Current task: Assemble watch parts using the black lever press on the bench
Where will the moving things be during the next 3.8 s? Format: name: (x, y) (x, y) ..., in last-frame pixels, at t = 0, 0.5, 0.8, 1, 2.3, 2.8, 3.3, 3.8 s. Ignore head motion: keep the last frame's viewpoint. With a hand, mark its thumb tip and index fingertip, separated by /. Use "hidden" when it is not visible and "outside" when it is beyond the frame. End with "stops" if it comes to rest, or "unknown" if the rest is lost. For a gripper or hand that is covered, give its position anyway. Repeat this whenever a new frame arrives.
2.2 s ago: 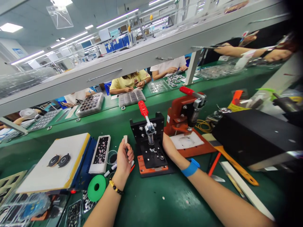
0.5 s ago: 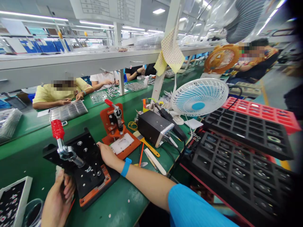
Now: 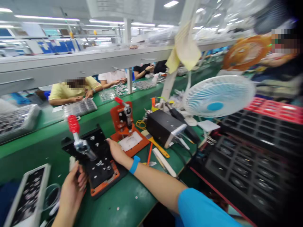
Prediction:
small black piece with silver metal tip: hidden (56, 189) (51, 190) (51, 185) (77, 178) (81, 178) (81, 178) (87, 175)
left hand: (119, 162)/(118, 172) (115, 169)/(121, 168) (120, 170)/(123, 166) (120, 172)/(119, 166) (130, 172)/(129, 170) (131, 174)/(131, 174) (129, 174)/(131, 173) (135, 173)/(134, 167)

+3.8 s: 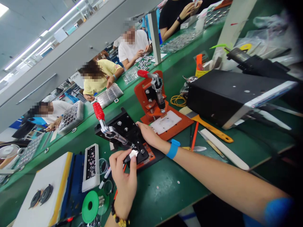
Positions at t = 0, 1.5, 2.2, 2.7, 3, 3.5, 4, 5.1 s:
small black piece with silver metal tip: (129, 157) (126, 158) (124, 156) (124, 158) (124, 157) (138, 148) (142, 142) (114, 152)
left hand: (169, 158)/(167, 152) (162, 158)/(158, 155) (163, 157)/(157, 157) (166, 158)/(158, 160) (164, 159)/(159, 159) (163, 158)/(162, 150) (162, 160)/(158, 146) (153, 154)/(146, 149)

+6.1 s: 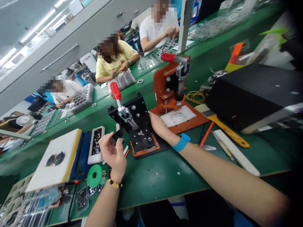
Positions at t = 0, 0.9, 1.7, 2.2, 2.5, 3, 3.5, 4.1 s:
small black piece with silver metal tip: (117, 135) (129, 131) (128, 137) (127, 138) (126, 138) (134, 144) (139, 142) (138, 149)
left hand: (154, 141)/(148, 135) (165, 136)/(162, 131) (163, 142)/(157, 136) (162, 141)/(157, 134) (161, 141)/(157, 134) (168, 143)/(165, 135) (164, 142)/(160, 133) (169, 141)/(169, 137)

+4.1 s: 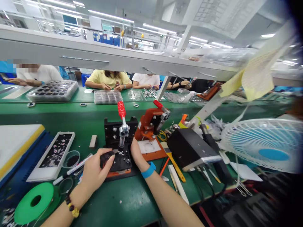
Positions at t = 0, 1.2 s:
small black piece with silver metal tip: (107, 157) (76, 155)
left hand: (148, 156)/(147, 152) (130, 142)/(130, 145)

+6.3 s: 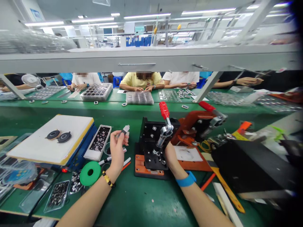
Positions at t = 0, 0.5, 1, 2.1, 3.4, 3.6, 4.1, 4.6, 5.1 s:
small black piece with silver metal tip: (122, 134) (129, 134) (139, 145) (147, 139) (152, 133) (151, 131) (150, 134) (148, 134) (154, 138)
left hand: (160, 133)/(157, 134) (171, 138)/(163, 144) (173, 141)/(169, 152) (177, 143)/(172, 154) (178, 148)/(171, 155) (178, 149)/(170, 155) (177, 149)/(169, 155) (177, 147)/(167, 152) (183, 148)/(172, 156)

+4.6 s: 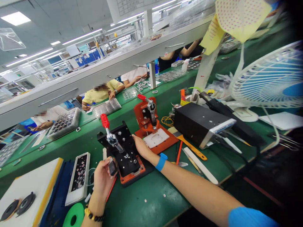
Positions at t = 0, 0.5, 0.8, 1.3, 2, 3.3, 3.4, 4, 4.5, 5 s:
small black piece with silver metal tip: (112, 168) (121, 168) (119, 168) (121, 166) (122, 165) (123, 171) (123, 172) (123, 176) (126, 169) (125, 168)
left hand: (147, 162)/(143, 170) (153, 159)/(150, 171) (154, 158)/(150, 172) (152, 168)/(152, 166) (160, 170)/(159, 164) (157, 168)/(161, 169) (157, 169)/(161, 170) (159, 169)/(160, 167) (154, 166)/(156, 163) (156, 163)/(153, 158)

